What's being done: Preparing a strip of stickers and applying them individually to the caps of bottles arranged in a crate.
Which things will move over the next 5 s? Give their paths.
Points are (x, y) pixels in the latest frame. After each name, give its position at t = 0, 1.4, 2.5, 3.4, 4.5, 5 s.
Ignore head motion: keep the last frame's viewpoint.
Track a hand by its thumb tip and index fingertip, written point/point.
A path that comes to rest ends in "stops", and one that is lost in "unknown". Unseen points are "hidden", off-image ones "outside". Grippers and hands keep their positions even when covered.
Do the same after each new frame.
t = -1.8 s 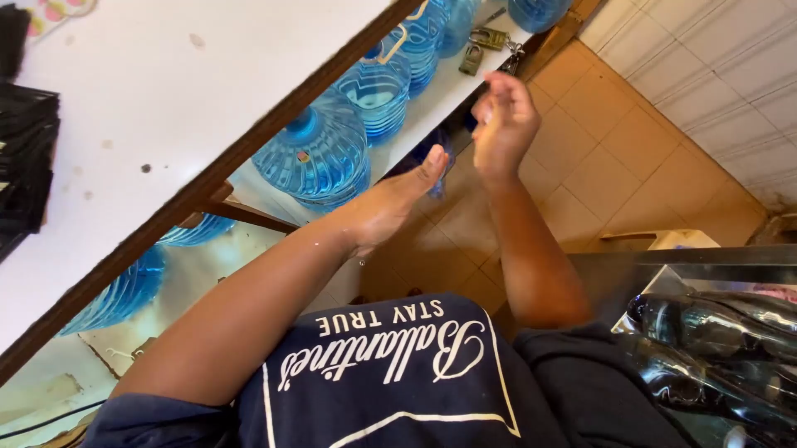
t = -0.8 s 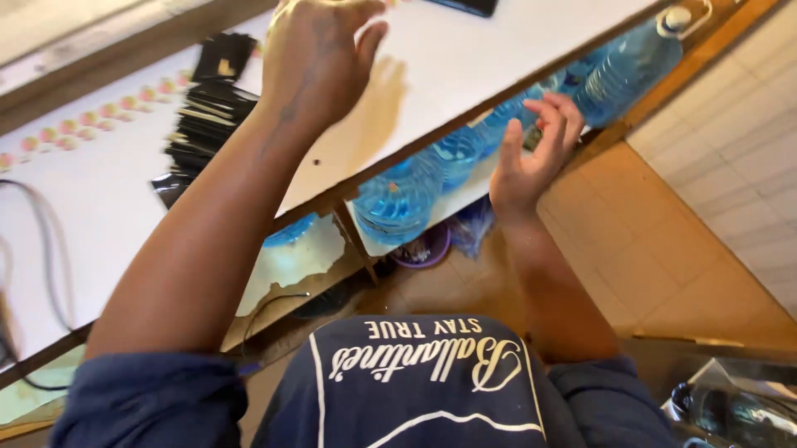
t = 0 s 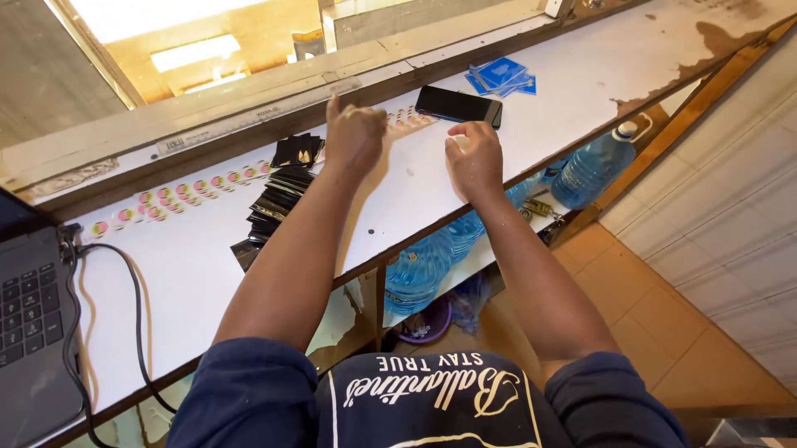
long white sticker strip: (405, 124) (648, 153) outside outside outside outside
left hand: (385, 124)/(384, 135) (517, 183)/(518, 151) outside outside outside outside
right hand: (451, 142)/(450, 138) (634, 155)/(620, 158) outside unknown

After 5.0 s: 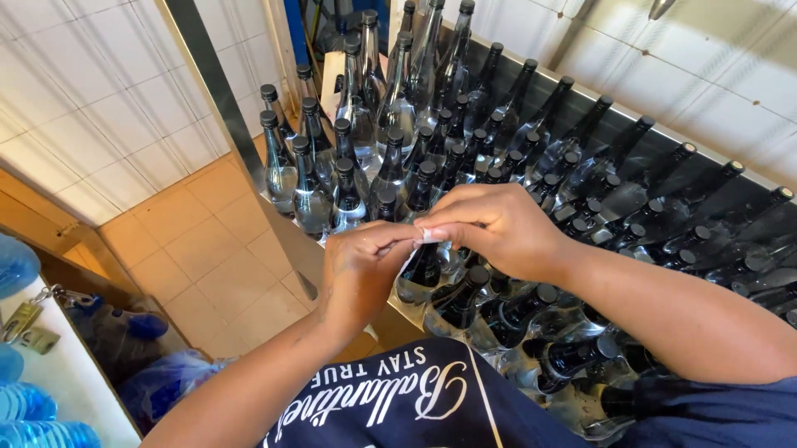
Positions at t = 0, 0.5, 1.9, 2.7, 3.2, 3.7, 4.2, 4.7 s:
long white sticker strip: (410, 255) (439, 227) (427, 215) (365, 203) (374, 201) (388, 180) (387, 187) (373, 177)
small round sticker: (427, 233) (455, 219) hidden (577, 51) stops
small round sticker: hidden hidden hidden (343, 153) (383, 142) (605, 103) (607, 95) (574, 70)
left hand: (421, 239)/(432, 231) (427, 221)/(446, 221) (431, 211)/(431, 202) (385, 191)/(380, 183) (381, 201)/(374, 193) (391, 174)/(393, 170) (390, 169)/(395, 174) (379, 162)/(374, 162)
right hand: (433, 231)/(418, 226) (454, 215)/(441, 215) (655, 144)/(646, 112) (369, 193)/(363, 169) (421, 158)/(413, 158) (607, 119)/(610, 102) (612, 120)/(608, 95) (503, 73)/(506, 78)

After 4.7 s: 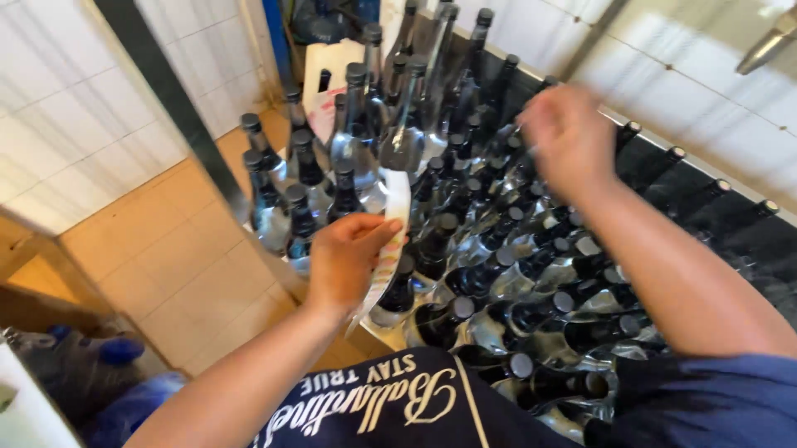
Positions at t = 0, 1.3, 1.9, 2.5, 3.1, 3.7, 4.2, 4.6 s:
long white sticker strip: (392, 243) (417, 224) (423, 218) (414, 225) (396, 236) (370, 234) (303, 216) (344, 198)
small round sticker: hidden (428, 209) (540, 135) (593, 100) (589, 102) (603, 106) stops
small round sticker: hidden hidden hidden hidden hidden hidden (289, 216) (478, 110)
left hand: (400, 225)/(392, 222) (405, 226)/(418, 210) (399, 231)/(416, 214) (401, 238)/(409, 228) (399, 245)/(390, 219) (376, 228)/(375, 220) (314, 216)/(315, 210) (346, 206)/(346, 199)
right hand: (534, 107)/(536, 111) (430, 208)/(423, 202) (458, 188)/(453, 190) (610, 130)/(594, 95) (601, 129)/(594, 99) (475, 123)/(480, 123) (302, 213)/(293, 208) (488, 99)/(484, 97)

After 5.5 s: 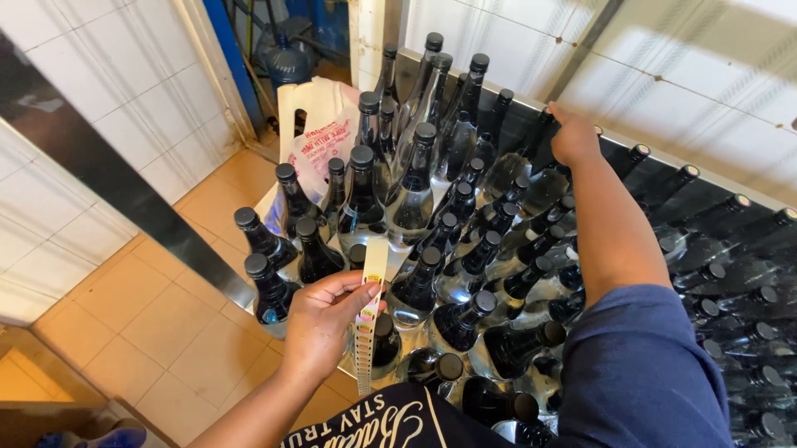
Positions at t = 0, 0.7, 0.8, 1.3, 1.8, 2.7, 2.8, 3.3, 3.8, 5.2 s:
long white sticker strip: (370, 299) (366, 303) (373, 305) (414, 270) (414, 276) (402, 282) (393, 282) (419, 260) (444, 301) (408, 282)
small round sticker: (549, 108) (569, 119) (573, 121) (595, 132) (595, 132) (595, 132) (595, 132) (595, 132) (595, 132) hidden
small round sticker: hidden hidden hidden (415, 284) (514, 90) (505, 91) (504, 89) (521, 103) (561, 137) hidden
small round sticker: hidden hidden hidden hidden hidden hidden hidden hidden (460, 274) (447, 226)
left hand: (376, 287)/(379, 277) (378, 273)/(369, 266) (389, 268)/(383, 264) (411, 274)/(413, 263) (412, 288)/(416, 275) (403, 291)/(405, 280) (395, 287)/(401, 279) (429, 269)/(423, 264) (469, 279)/(457, 282) (415, 249)/(419, 260)
right hand: (568, 141)/(550, 103) (451, 159)/(463, 148) (380, 288)/(390, 254) (424, 257)/(407, 258) (523, 117)/(509, 85) (531, 120)/(502, 85) (523, 121)/(505, 94) (426, 253)/(427, 237) (463, 266)/(447, 262) (445, 242)/(453, 218)

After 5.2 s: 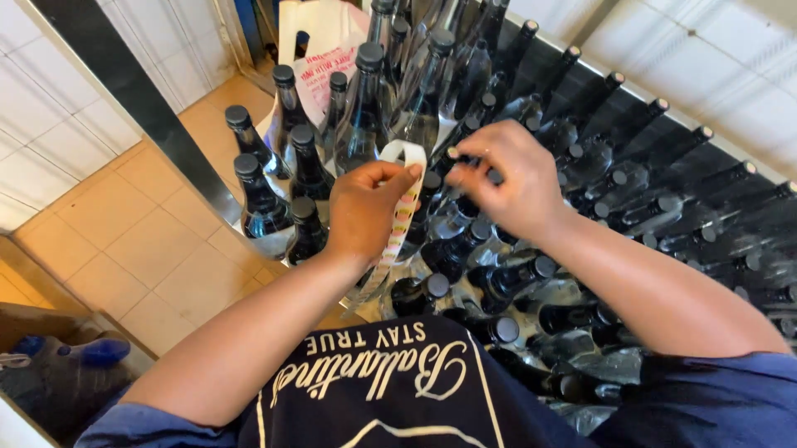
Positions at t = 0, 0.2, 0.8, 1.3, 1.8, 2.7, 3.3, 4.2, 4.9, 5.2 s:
long white sticker strip: (405, 205) (418, 208) (430, 213) (429, 184) (418, 196) (425, 196) (442, 190) (419, 181) (407, 199) (407, 237)
small round sticker: hidden hidden (452, 188) (464, 139) (474, 114) (473, 124) stops
small round sticker: hidden hidden hidden hidden hidden hidden (452, 186) (492, 94) (489, 101) (489, 101)
left hand: (416, 171)/(419, 184) (426, 185)/(434, 189) (427, 190)/(443, 178) (416, 191)/(427, 181) (416, 189)/(419, 179) (423, 183)/(424, 190) (437, 197)/(445, 184) (415, 193)/(414, 184) (412, 202)/(406, 203) (417, 248)/(423, 226)
right hand: (447, 170)/(459, 144) (424, 191)/(431, 171) (464, 170)/(446, 171) (474, 142)/(465, 136) (489, 151)/(474, 113) (451, 179)/(458, 142) (461, 171)/(443, 177) (504, 121)/(489, 93) (454, 156)/(455, 170) (414, 236)/(415, 212)

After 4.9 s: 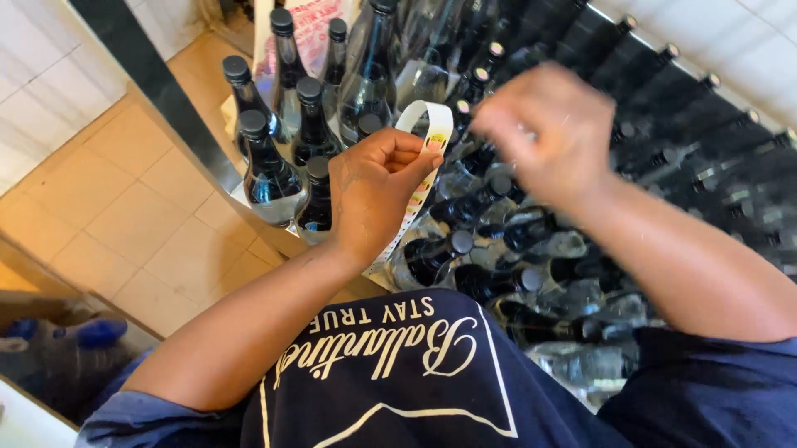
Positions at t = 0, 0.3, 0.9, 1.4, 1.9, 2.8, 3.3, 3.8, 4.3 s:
long white sticker strip: (432, 152) (438, 191) (448, 184) (465, 165) (482, 174) (474, 165) (469, 158) (472, 198) (492, 160)
small round sticker: hidden (453, 183) (512, 123) (509, 125) (510, 128) (510, 132) (510, 132) hidden hidden
small round sticker: hidden hidden hidden hidden (497, 166) (527, 97) (528, 101) (555, 123) hidden
small round sticker: hidden hidden hidden hidden hidden hidden (470, 150) (476, 176) (509, 132)
left hand: (437, 155)/(430, 157) (447, 202)/(453, 179) (447, 189)/(447, 179) (471, 173)/(466, 163) (488, 181)/(484, 178) (472, 169)/(474, 159) (468, 164)/(467, 153) (486, 180)/(493, 183) (481, 182)/(488, 165)
right hand: (483, 103)/(481, 120) (446, 189)/(448, 163) (510, 155)/(501, 124) (511, 159)/(499, 130) (476, 198)/(486, 152) (536, 120)/(524, 94) (536, 122)/(527, 96) (473, 187)/(475, 163) (517, 119)/(504, 129)

